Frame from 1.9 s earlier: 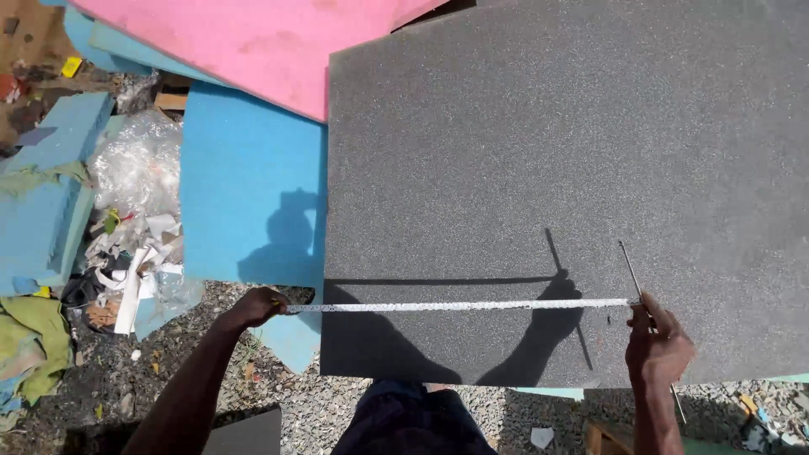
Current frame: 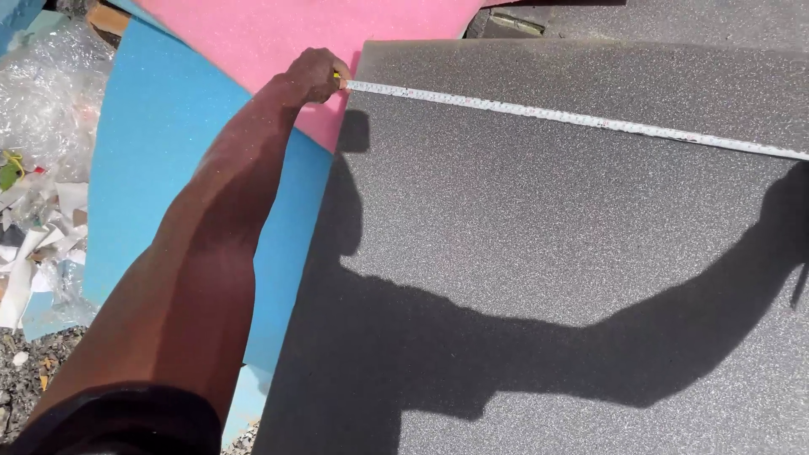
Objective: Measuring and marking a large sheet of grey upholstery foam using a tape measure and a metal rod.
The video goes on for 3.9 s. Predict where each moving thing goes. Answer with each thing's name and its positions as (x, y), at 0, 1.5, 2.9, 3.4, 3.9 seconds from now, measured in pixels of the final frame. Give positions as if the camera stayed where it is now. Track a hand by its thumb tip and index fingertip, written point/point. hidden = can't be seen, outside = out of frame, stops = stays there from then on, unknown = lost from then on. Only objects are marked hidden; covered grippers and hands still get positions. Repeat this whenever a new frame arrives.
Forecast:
yellow tape measure: (338, 80) (299, 234) outside outside outside
left hand: (343, 85)/(349, 89) (306, 230)/(311, 236) outside unknown
right hand: (798, 166)/(808, 128) outside outside outside outside

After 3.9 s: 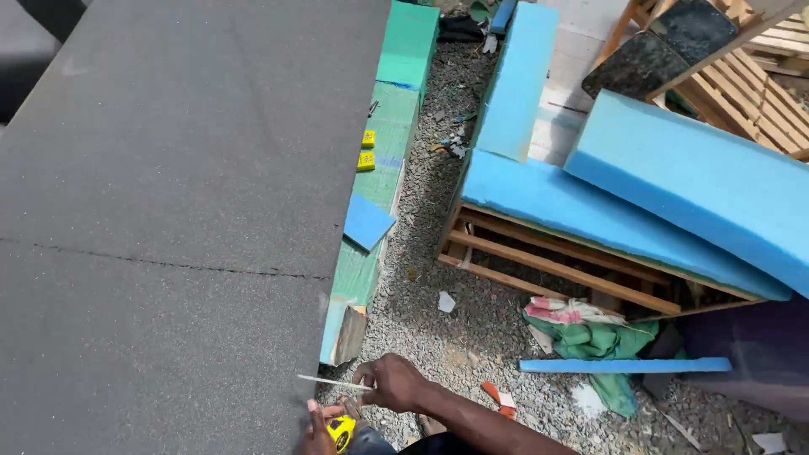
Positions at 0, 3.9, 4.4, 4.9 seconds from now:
yellow tape measure: (339, 432) (512, 173) stops
thin flat metal rod: (344, 384) outside outside outside
right hand: (360, 398)/(358, 384) outside outside outside

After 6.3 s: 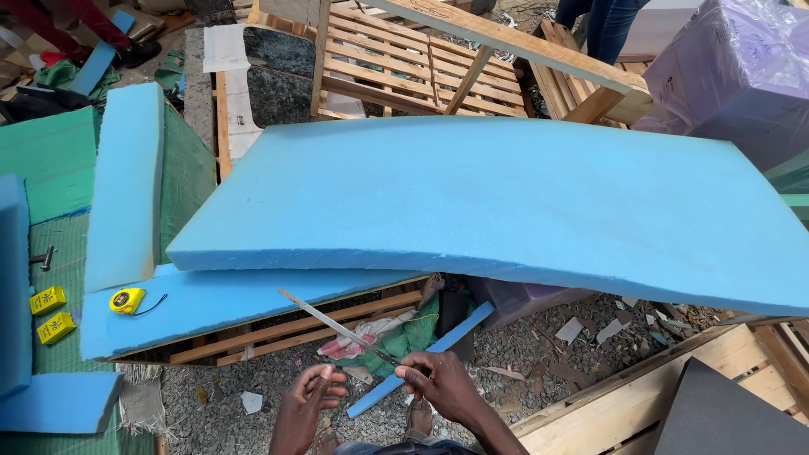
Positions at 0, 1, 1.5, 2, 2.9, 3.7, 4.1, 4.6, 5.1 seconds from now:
thin flat metal rod: (351, 335) (357, 342) (392, 262) (315, 374) (367, 329) (297, 378) (243, 347) outside (8, 446)
left hand: (327, 374)/(335, 365) (317, 375)/(320, 362) (326, 375)/(332, 373) (320, 385)/(318, 378) (362, 353)/(367, 349) (288, 440)/(295, 429) outside outside outside
right hand: (397, 366)/(405, 386) (406, 343)/(407, 368) (422, 312)/(422, 337) (379, 390)/(399, 400) (400, 345)/(405, 366) (344, 392)/(360, 412) (290, 382)/(298, 407) outside outside

